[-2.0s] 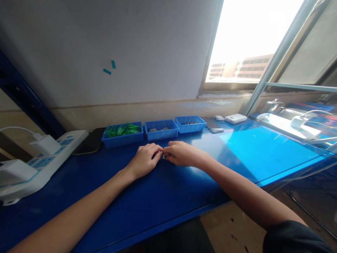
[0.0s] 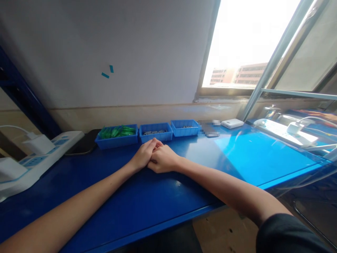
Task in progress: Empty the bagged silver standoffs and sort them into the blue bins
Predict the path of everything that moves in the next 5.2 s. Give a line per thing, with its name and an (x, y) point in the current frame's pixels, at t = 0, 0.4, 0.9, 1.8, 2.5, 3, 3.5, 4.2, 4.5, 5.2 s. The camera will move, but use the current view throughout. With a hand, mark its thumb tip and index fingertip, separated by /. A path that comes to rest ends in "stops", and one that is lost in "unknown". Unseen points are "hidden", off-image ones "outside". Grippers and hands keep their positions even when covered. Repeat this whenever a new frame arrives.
left hand: (157, 139)/(163, 147) (150, 136)/(161, 145) (166, 151)/(167, 156) (164, 172)/(167, 161) (164, 169)/(167, 161) (164, 169)/(167, 161) (161, 153)/(163, 154) (160, 151)/(163, 154) (159, 150)/(162, 156) (150, 140)/(156, 144)
right hand: (148, 163)/(151, 164) (151, 149)/(160, 158) (172, 136)/(171, 133) (159, 142)/(157, 140) (177, 131)/(177, 126) (162, 136)/(156, 135) (169, 159)/(168, 154) (177, 135)/(178, 132) (165, 163)/(163, 165) (158, 166)/(152, 162)

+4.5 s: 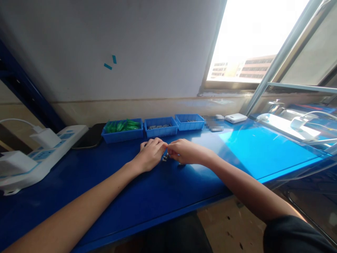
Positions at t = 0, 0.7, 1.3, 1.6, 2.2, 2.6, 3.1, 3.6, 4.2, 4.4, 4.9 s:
left hand: (167, 144)/(168, 150) (157, 134)/(162, 138) (159, 135)/(164, 141) (159, 135)/(164, 141) (160, 136)/(164, 142) (160, 136)/(165, 142) (161, 138)/(165, 145) (158, 133)/(164, 140) (156, 133)/(163, 140) (156, 133)/(163, 142) (154, 131)/(162, 142)
right hand: (172, 157)/(170, 158) (166, 159)/(160, 156) (165, 144)/(164, 142) (172, 160)/(168, 161) (178, 135)/(178, 131) (165, 162)/(163, 164) (160, 160)/(157, 160) (177, 132)/(179, 130) (161, 159)/(157, 160) (205, 107)/(201, 101) (156, 168)/(157, 171)

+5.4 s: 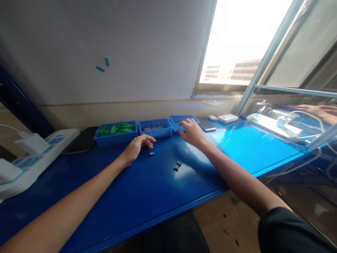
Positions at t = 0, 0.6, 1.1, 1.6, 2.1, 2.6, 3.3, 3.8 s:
short silver standoff: (179, 164) (179, 164) (179, 164) (159, 150) hidden hidden hidden hidden
short silver standoff: (176, 169) (176, 169) (176, 169) (176, 169) (176, 169) (158, 159) hidden hidden
left hand: (145, 134)/(155, 141) (150, 136)/(155, 143) (156, 140)/(158, 148) (156, 142)/(157, 149) (157, 143)/(159, 149) (157, 144)/(159, 148) (159, 147)/(158, 149) (158, 147)/(159, 139)
right hand: (178, 129)/(178, 127) (155, 153)/(151, 155) (184, 141)/(183, 137) (162, 152)/(159, 156) (183, 137)/(183, 134) (160, 161)/(160, 164) (174, 135)/(177, 124) (188, 122)/(189, 128)

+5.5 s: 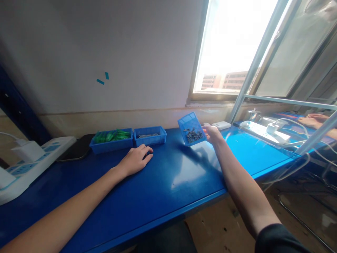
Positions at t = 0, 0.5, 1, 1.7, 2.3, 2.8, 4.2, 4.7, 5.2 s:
blue plastic bin: hidden (181, 141) (194, 128) (194, 128) (191, 128) (189, 127) (206, 117) (189, 120) (186, 124)
pile of short silver standoffs: hidden (177, 142) (190, 134) (190, 135) (186, 138) (182, 145) (182, 145) (186, 150) (182, 153)
left hand: (152, 153)/(153, 152) (166, 159)/(166, 151) (164, 160)/(165, 157) (164, 160)/(165, 157) (164, 160)/(165, 157) (164, 160)/(166, 157) (183, 129)/(175, 130) (187, 142)/(181, 140) (171, 142)/(170, 134)

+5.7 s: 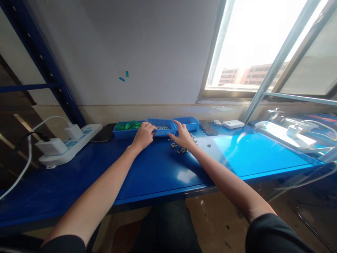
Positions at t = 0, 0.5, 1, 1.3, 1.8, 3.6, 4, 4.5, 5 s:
blue plastic bin: (162, 128) (155, 117) (133, 128) (137, 132) (145, 135) (150, 135) (151, 136) (162, 134) (160, 133)
pile of long silver standoffs: (162, 128) (149, 129) (132, 131) (135, 133) (144, 133) hidden hidden hidden (169, 151)
left hand: (154, 133)/(158, 131) (144, 120)/(138, 110) (113, 116)/(123, 115) (124, 117)/(128, 116) (134, 117)/(137, 118) (147, 125)/(146, 117) (150, 126)/(149, 118) (166, 123)/(164, 117) (167, 122)/(166, 116)
right hand: (170, 135)/(173, 122) (162, 121)/(169, 123) (140, 140)/(149, 131) (149, 131)/(160, 123) (163, 123)/(163, 125) (156, 124)/(155, 121) (158, 123)/(153, 122) (171, 122)/(158, 124) (173, 117)/(165, 124)

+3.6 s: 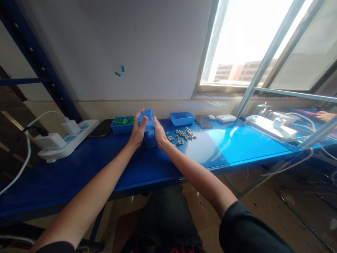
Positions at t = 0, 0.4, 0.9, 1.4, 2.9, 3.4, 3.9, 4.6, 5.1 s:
blue plastic bin: (148, 128) (149, 129) (161, 127) (159, 125) (176, 99) (155, 108) (159, 118) stops
blue plastic bin: (124, 126) (124, 126) (124, 126) (124, 126) (124, 126) (124, 126) (128, 121) (133, 124) (121, 124)
bunch of green plastic bags: (124, 121) (124, 121) (124, 121) (124, 121) (124, 121) (124, 121) (128, 119) (133, 123) (140, 133)
left hand: (145, 118)/(144, 111) (148, 118)/(147, 112) (163, 116)/(161, 111) (164, 115)/(163, 110) (173, 121)/(171, 124) (172, 131)/(172, 133) (123, 120)/(117, 111) (132, 135)/(119, 115) (131, 122)/(120, 97)
right hand: (154, 118)/(153, 115) (156, 117)/(150, 116) (168, 115)/(155, 118) (170, 110)/(163, 118) (183, 107)/(181, 104) (164, 113)/(160, 110) (165, 123)/(165, 116) (161, 127)/(162, 118) (154, 119)/(153, 116)

